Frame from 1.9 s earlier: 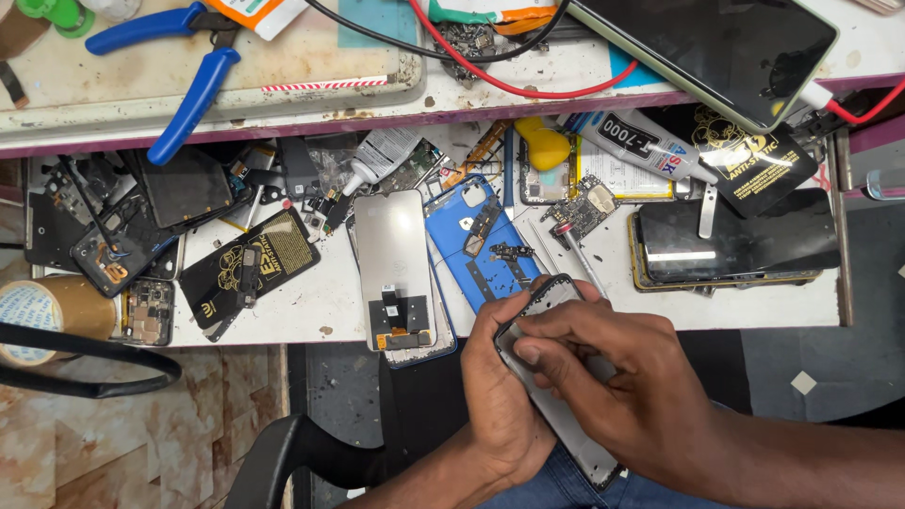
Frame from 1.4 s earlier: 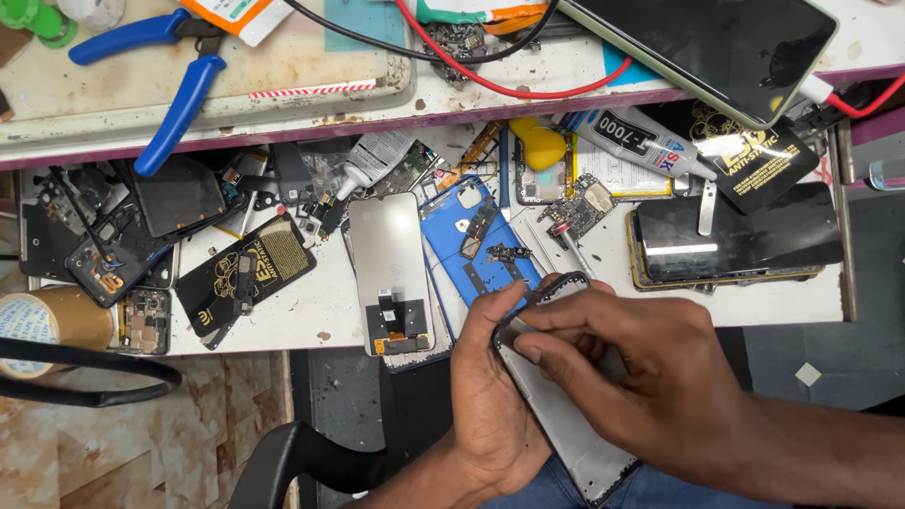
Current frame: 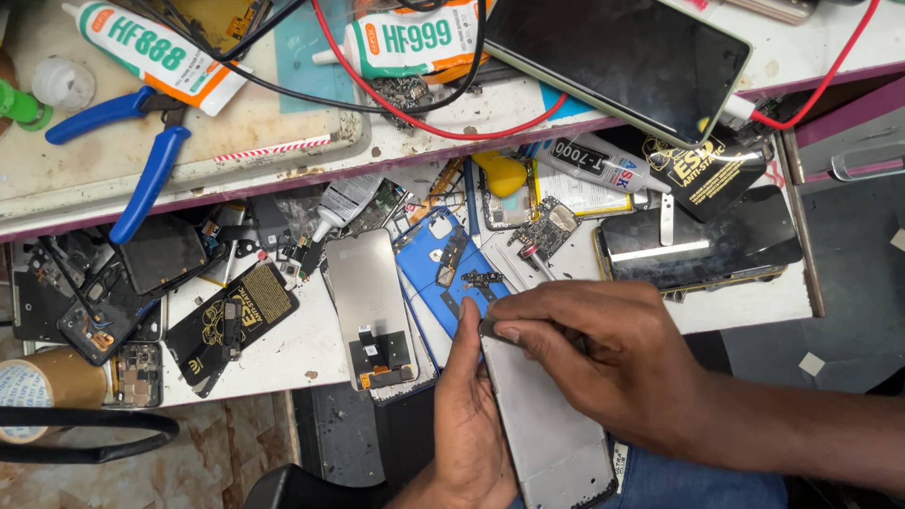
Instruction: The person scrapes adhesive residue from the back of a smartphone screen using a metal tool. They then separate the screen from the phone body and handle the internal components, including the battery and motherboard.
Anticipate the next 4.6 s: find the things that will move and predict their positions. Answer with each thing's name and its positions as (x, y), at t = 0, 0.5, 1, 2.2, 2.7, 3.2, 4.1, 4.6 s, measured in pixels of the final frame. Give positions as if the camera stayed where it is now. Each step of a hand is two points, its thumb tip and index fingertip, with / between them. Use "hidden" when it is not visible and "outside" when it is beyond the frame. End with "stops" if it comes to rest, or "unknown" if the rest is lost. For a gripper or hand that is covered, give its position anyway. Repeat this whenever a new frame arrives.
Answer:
phone body with silver metal plate: (544, 407) (532, 412) (543, 415) (530, 406) (545, 420) (543, 403) (528, 391) (484, 376)
small metal scraper blade: (498, 328) (489, 336) (495, 317) (484, 378) (496, 324) (487, 348) (469, 331) (462, 367)
left hand: (459, 318)/(540, 323) (441, 314)/(512, 309) (453, 320)/(524, 312) (430, 319)/(502, 298) (442, 336)/(519, 322) (448, 320)/(517, 307) (433, 295)/(559, 311) (379, 268)/(520, 248)
right hand: (514, 332)/(504, 313) (515, 350)/(491, 316) (514, 335)/(505, 288) (512, 387)/(487, 369) (526, 339)/(513, 305) (531, 366)/(515, 335) (511, 354)/(483, 332) (509, 440)/(464, 435)

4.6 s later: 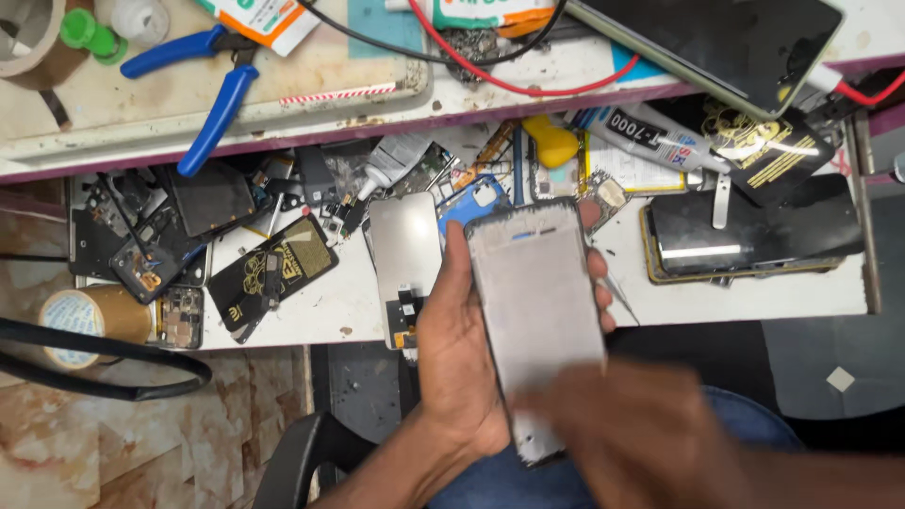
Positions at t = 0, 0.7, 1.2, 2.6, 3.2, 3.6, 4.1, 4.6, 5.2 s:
phone body with silver metal plate: (540, 328) (507, 294) (501, 295) (487, 252) (467, 234) (529, 258) (540, 263) (537, 263) (527, 267)
small metal scraper blade: (512, 321) (494, 366) (529, 368) hidden (548, 285) (527, 317) (518, 322) (515, 322) (505, 350)
left hand: (441, 210)/(590, 201) (410, 207)/(553, 199) (393, 194)/(544, 185) (390, 221)/(515, 186) (391, 212)/(494, 181) (458, 233)/(566, 223) (465, 238)/(573, 221) (463, 235)/(569, 221) (460, 238)/(561, 230)
right hand: (559, 395)/(519, 384) (544, 402)/(509, 377) (570, 374)/(551, 346) (568, 289)/(583, 353) (574, 296)/(566, 259) (552, 337)/(540, 298) (544, 346)/(529, 309) (546, 343)/(528, 306) (532, 370)/(508, 335)

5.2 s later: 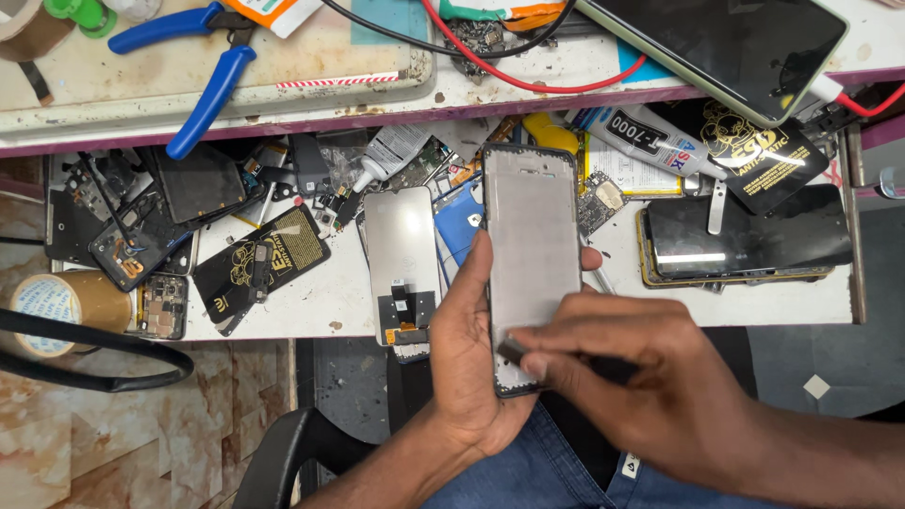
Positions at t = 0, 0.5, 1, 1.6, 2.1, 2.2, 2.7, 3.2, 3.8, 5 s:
phone body with silver metal plate: (534, 269) (547, 263) (555, 272) (567, 267) (573, 267) (570, 268) (577, 276) (586, 275) (569, 263) (536, 265)
small metal scraper blade: (512, 349) (507, 387) (516, 396) (511, 391) (512, 389) (511, 395) hidden hidden hidden (687, 205)
left hand: (469, 238)/(568, 234) (477, 224)/(588, 235) (495, 236)/(589, 242) (499, 235)/(602, 242) (505, 230)/(611, 241) (501, 241)/(605, 241) (509, 247)/(574, 247) (515, 244)/(597, 253) (500, 229)/(605, 231) (437, 227)/(578, 203)
right hand: (538, 370)/(515, 335) (553, 401)/(495, 370) (570, 415)/(513, 394) (552, 420)/(513, 381) (552, 414)/(518, 373) (557, 414)/(516, 373) (590, 421)/(535, 402) (620, 440)/(552, 410) (599, 425)/(544, 398) (710, 149)/(679, 162)

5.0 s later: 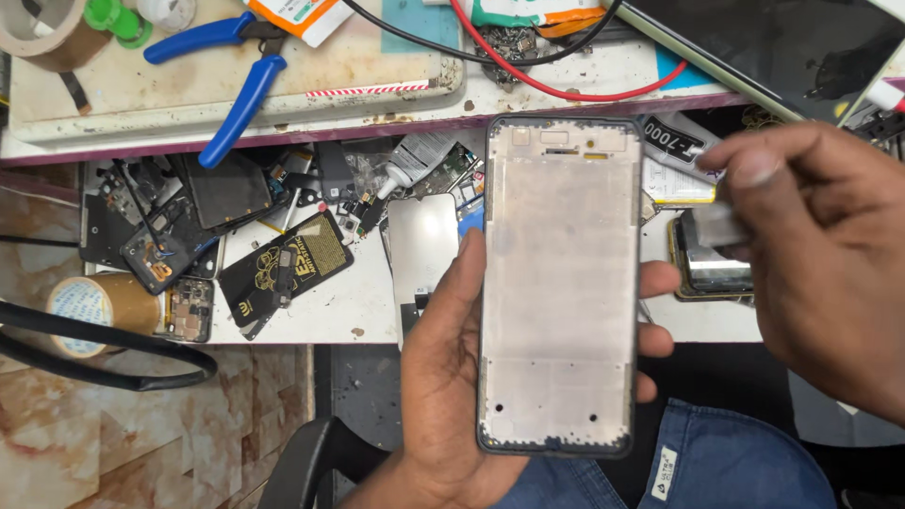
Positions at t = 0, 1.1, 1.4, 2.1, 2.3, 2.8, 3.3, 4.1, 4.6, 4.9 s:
phone body with silver metal plate: (560, 286) (564, 293) (595, 309) (596, 321) (567, 233) (214, 338) (362, 355) (590, 380) (592, 401) (600, 393)
small metal scraper blade: (718, 223) hidden hidden hidden hidden hidden hidden (607, 287) (610, 305) (604, 311)
left hand: (458, 244)/(605, 221) (493, 248)/(600, 217) (525, 269)/(617, 250) (581, 311)/(561, 299) (401, 178)/(458, 168) (316, 250)/(400, 188) (359, 283)/(439, 247) (491, 269)/(617, 273) (496, 300)/(605, 271) (514, 304)/(622, 272)
right hand: (746, 167)/(711, 179) (690, 189)/(676, 221) (749, 164)/(680, 207) (686, 203)/(693, 255) (684, 225)/(692, 264) (441, 422)/(412, 401) (284, 403)/(263, 385) (616, 307)/(611, 280) (632, 320)/(618, 291) (632, 326)/(613, 299)

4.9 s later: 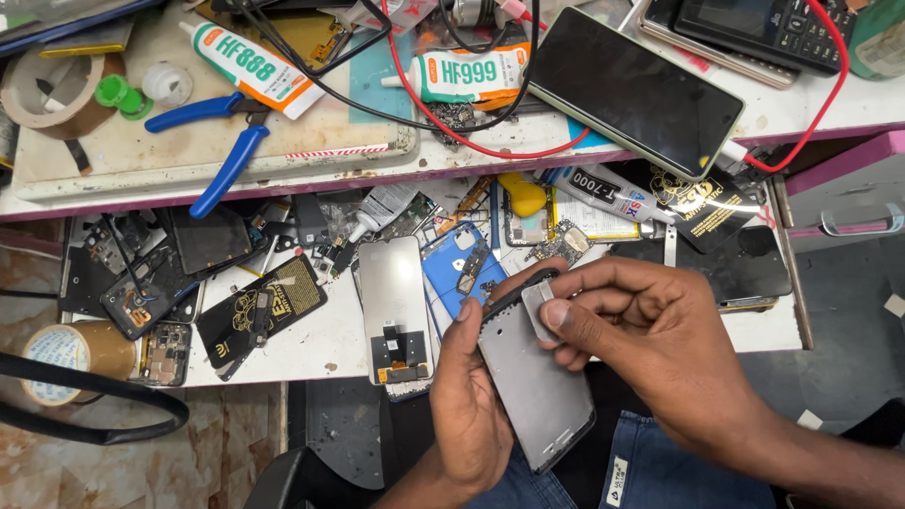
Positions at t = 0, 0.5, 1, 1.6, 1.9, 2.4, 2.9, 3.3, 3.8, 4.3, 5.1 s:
phone body with silver metal plate: (537, 370) (535, 369) (536, 367) (532, 369) (536, 372) (550, 382) (556, 394) (567, 422) (568, 436) (570, 434) (560, 422)
small metal scraper blade: (539, 308) (524, 328) (520, 323) (513, 341) (508, 343) (520, 341) (510, 349) (523, 339) (522, 349) (524, 339) (509, 350)
left hand: (466, 303)/(548, 276) (469, 307)/(545, 277) (464, 303)/(540, 271) (463, 313)/(530, 273) (468, 310)/(535, 275) (480, 308)/(562, 280) (481, 317)/(562, 295) (491, 322)/(566, 320) (489, 311)/(585, 328) (484, 313)/(571, 336) (465, 298)/(582, 321)
right hand: (559, 316)/(547, 300) (548, 332)/(532, 313) (542, 338)/(535, 310) (532, 354)/(524, 323) (522, 363)/(512, 331) (538, 350)/(529, 331) (530, 356)/(525, 328) (538, 350)/(534, 322) (538, 362)/(527, 331) (539, 353)/(535, 333) (542, 374)/(530, 351)

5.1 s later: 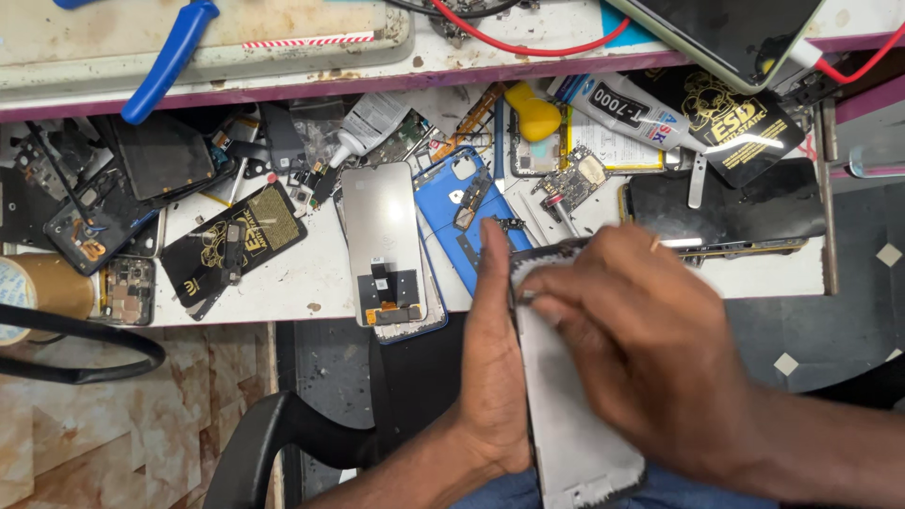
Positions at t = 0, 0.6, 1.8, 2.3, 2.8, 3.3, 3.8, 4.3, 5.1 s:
phone body with silver metal plate: (580, 375) (527, 332) (482, 277) (486, 289) (529, 329) (532, 329) (536, 337) (538, 337) (490, 301)
small metal scraper blade: (525, 294) hidden (478, 416) (497, 399) (627, 272) (522, 376) (519, 370) (517, 368) (507, 397)
left hand: (472, 233)/(610, 261) (413, 187)/(572, 200) (370, 152)/(507, 163) (381, 159)/(511, 171) (405, 165)/(553, 182) (409, 184)/(561, 197) (419, 196)/(566, 204) (420, 201)/(558, 203) (364, 185)/(507, 175)
right hand: (562, 321)/(551, 297) (529, 407)/(505, 390) (498, 440)/(471, 412) (525, 411)/(499, 403) (642, 256)/(624, 251) (541, 383)/(536, 361) (539, 385)/(533, 362) (542, 381)/(536, 364) (521, 409)/(512, 393)

